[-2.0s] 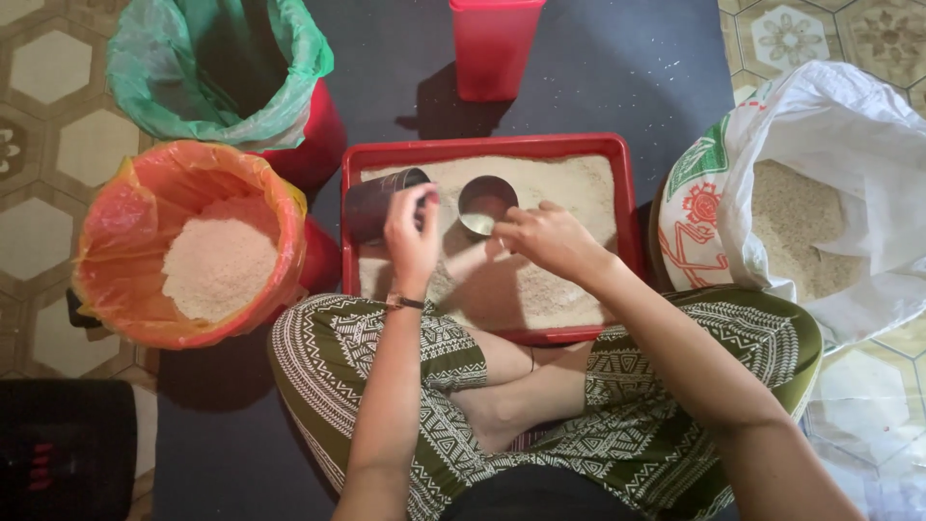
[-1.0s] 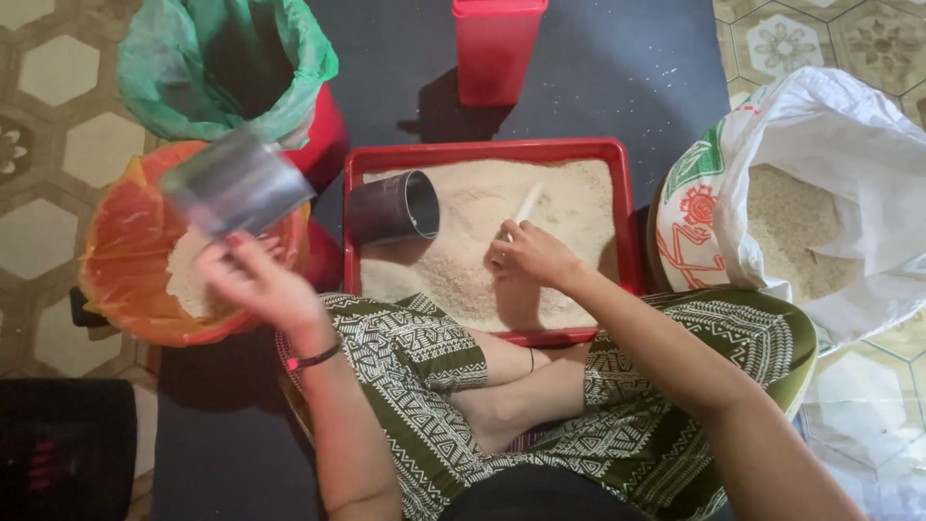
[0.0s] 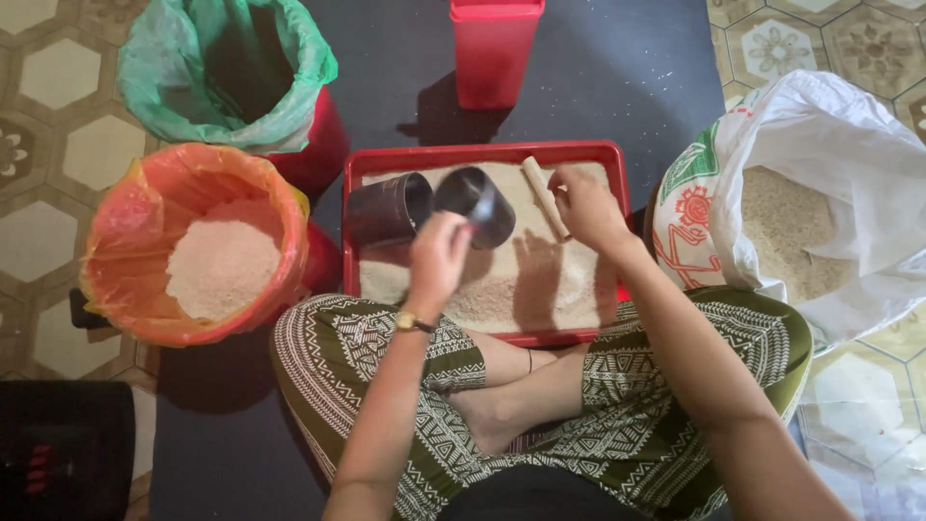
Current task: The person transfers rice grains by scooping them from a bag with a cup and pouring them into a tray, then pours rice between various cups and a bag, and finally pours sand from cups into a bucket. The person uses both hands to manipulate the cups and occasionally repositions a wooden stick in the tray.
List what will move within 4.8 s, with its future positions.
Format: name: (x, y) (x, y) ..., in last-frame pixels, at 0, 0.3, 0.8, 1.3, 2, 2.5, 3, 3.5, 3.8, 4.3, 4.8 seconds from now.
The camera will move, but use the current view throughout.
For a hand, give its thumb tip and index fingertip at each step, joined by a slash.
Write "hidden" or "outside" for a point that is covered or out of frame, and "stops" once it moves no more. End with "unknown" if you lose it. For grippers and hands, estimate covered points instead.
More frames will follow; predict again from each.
small steel cup with handle: (475, 207) (498, 216) (492, 225) (492, 225) (488, 233) (491, 236) (520, 228) (520, 226) (497, 232) (505, 231) (505, 231)
large dark metal cup: (389, 208) (389, 208) (389, 208) (389, 208) (397, 210) (396, 224) (440, 228) (420, 214) (426, 200) (436, 196) (463, 189)
left hand: (468, 230)/(466, 224) (509, 246)/(501, 245) (651, 179)/(609, 133) (690, 206)/(700, 152) (414, 205)/(353, 200) (438, 235)/(371, 203) (482, 244)/(421, 205) (414, 215)/(366, 218) (427, 210)/(368, 201) (479, 232)/(405, 192) (495, 234)/(452, 200)
right hand: (558, 199)/(552, 190) (521, 230)/(515, 223) (659, 145)/(609, 138) (660, 157)/(631, 138) (497, 267)/(492, 265) (503, 278)/(497, 266) (536, 234)/(529, 236) (519, 255)/(516, 248) (502, 270)/(505, 260) (502, 248)/(510, 236) (544, 216)/(557, 201)

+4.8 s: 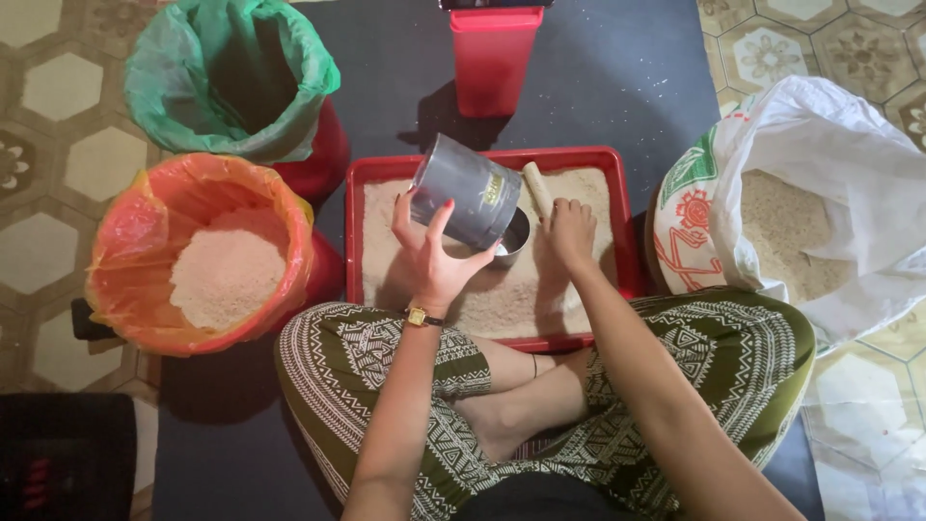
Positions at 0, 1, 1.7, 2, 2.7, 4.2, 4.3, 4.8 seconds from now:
small steel cup with handle: (511, 236) (511, 236) (511, 236) (505, 235) (266, 203) (508, 235) stops
large dark metal cup: (464, 192) (423, 223) (434, 225) (414, 239) (414, 239) (392, 226) (394, 225) (410, 222)
pale wooden stick: (541, 197) (511, 270) (540, 260) (540, 261) (535, 260) (548, 250) stops
left hand: (495, 237)/(453, 203) (447, 226)/(383, 204) (475, 228)/(425, 195) (517, 266)/(510, 251) (258, 239)/(250, 231) (389, 210)/(350, 216) (400, 208)/(359, 210) (440, 230)/(373, 199)
right hand: (543, 219)/(556, 205) (550, 265)/(537, 253) (546, 254)/(538, 246) (547, 255)/(537, 246) (548, 255)/(536, 250) (516, 262)/(509, 259) stops

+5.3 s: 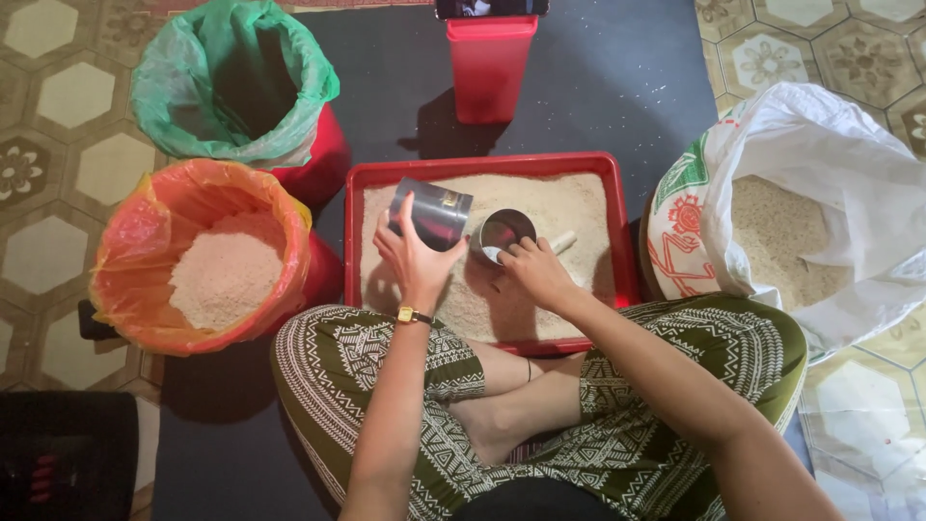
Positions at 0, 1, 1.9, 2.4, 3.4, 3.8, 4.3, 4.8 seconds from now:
small steel cup with handle: (506, 236) (514, 234) (515, 233) (515, 233) (513, 233) (514, 233) (550, 198) (533, 216)
large dark metal cup: (430, 214) (438, 218) (438, 217) (438, 216) (437, 215) (437, 215) (425, 207) (448, 221)
right hand: (510, 264)/(504, 258) (523, 259)/(509, 253) (525, 262)/(510, 252) (524, 260)/(511, 253) (523, 260)/(511, 253) (521, 259)/(509, 254) (545, 211)/(548, 214) (553, 208)/(545, 213)

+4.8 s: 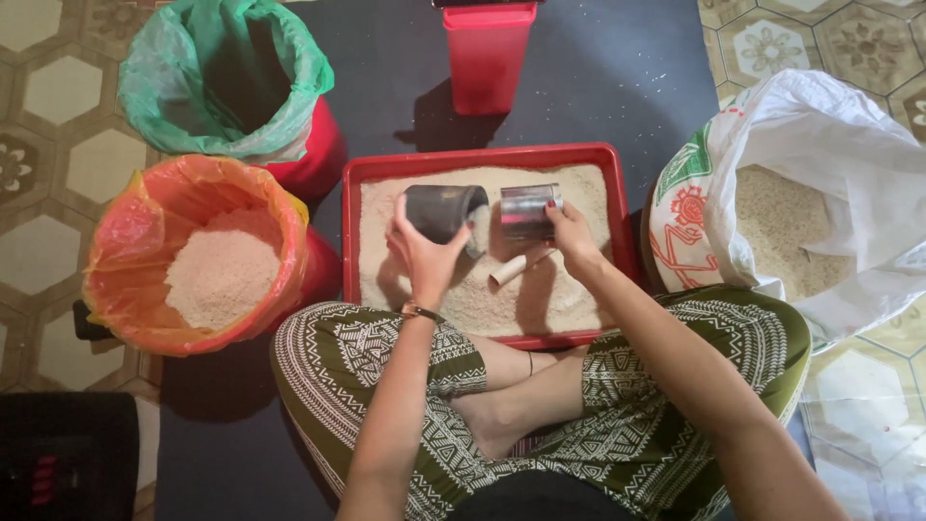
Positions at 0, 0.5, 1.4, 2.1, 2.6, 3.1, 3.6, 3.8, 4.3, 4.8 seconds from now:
small steel cup with handle: (531, 211) (499, 225) (498, 227) (498, 227) (506, 227) (496, 210) (292, 185) (223, 198) (324, 176) (501, 219)
large dark metal cup: (444, 217) (422, 192) (430, 178) (423, 217) stops
pale wooden stick: (527, 260) (527, 260) (527, 260) (498, 207) (521, 265) (521, 265) (516, 254) (517, 253) (519, 266) (518, 285)
left hand: (472, 226)/(403, 195) (444, 213)/(363, 194) (476, 220)/(421, 201) (447, 209)/(406, 197) (498, 246)/(498, 238) (506, 243)/(506, 242) (297, 228)/(290, 231) (220, 248)/(232, 247) (308, 225)/(316, 227) (505, 250)/(504, 247)
right hand: (552, 202)/(543, 208) (500, 253)/(495, 237) (576, 225)/(565, 215) (520, 222)/(510, 204) (531, 294)/(515, 270) (533, 273)/(531, 266) (533, 262)/(534, 262) (532, 263)/(534, 262) (530, 264)/(532, 260) (555, 245)/(553, 199)

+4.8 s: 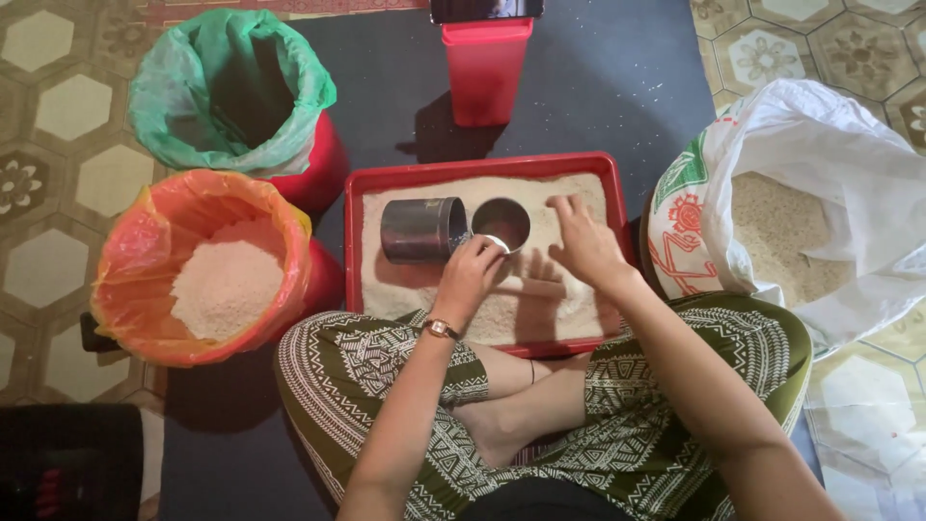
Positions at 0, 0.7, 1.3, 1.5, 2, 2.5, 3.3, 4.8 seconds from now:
left hand: (504, 258)/(503, 255) (464, 237)/(401, 205) stops
right hand: (554, 252)/(551, 207) (514, 268)/(501, 237) stops

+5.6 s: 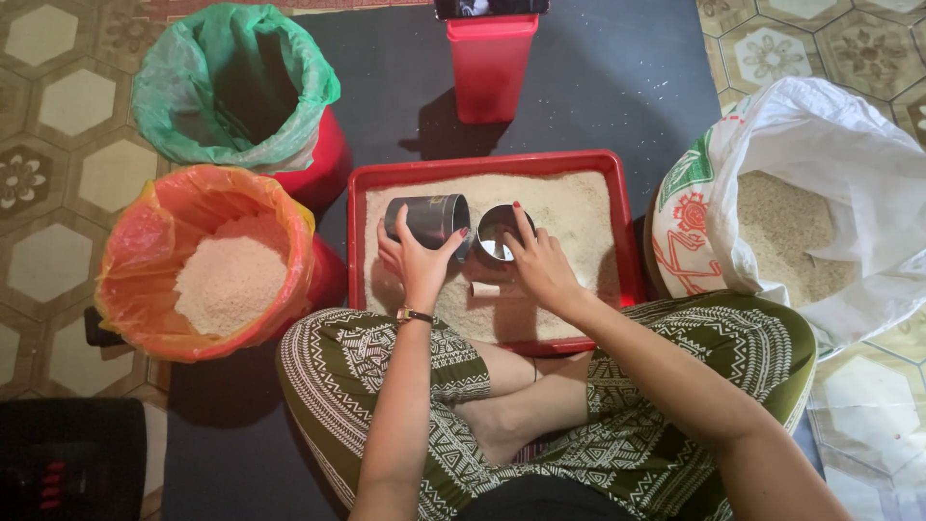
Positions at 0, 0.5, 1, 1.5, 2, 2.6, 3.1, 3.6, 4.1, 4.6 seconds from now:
small steel cup with handle: (505, 234) (504, 233) (504, 239) (504, 239) (506, 242) (502, 238) (561, 216) (525, 239) (500, 254) (507, 258)
large dark metal cup: (427, 226) (427, 224) (425, 227) (426, 225) (427, 225) (427, 226) (413, 229) (441, 239) (413, 221) (453, 206)
left hand: (466, 232)/(405, 204) (465, 233)/(404, 204) (462, 233)/(402, 205) (467, 235)/(406, 205) (467, 235)/(405, 204) (466, 247)/(404, 210) (453, 248)/(388, 221) (476, 259)/(415, 220) (426, 240)/(359, 236) (487, 253)/(432, 213)
right hand: (512, 264)/(505, 233) (512, 270)/(508, 237) (321, 318)/(309, 244) (516, 285)/(506, 253) (517, 272)/(516, 265) (512, 260)/(512, 257) (556, 233)/(561, 234) (542, 237)/(538, 237) (492, 272)/(501, 272) (523, 292)/(530, 268)

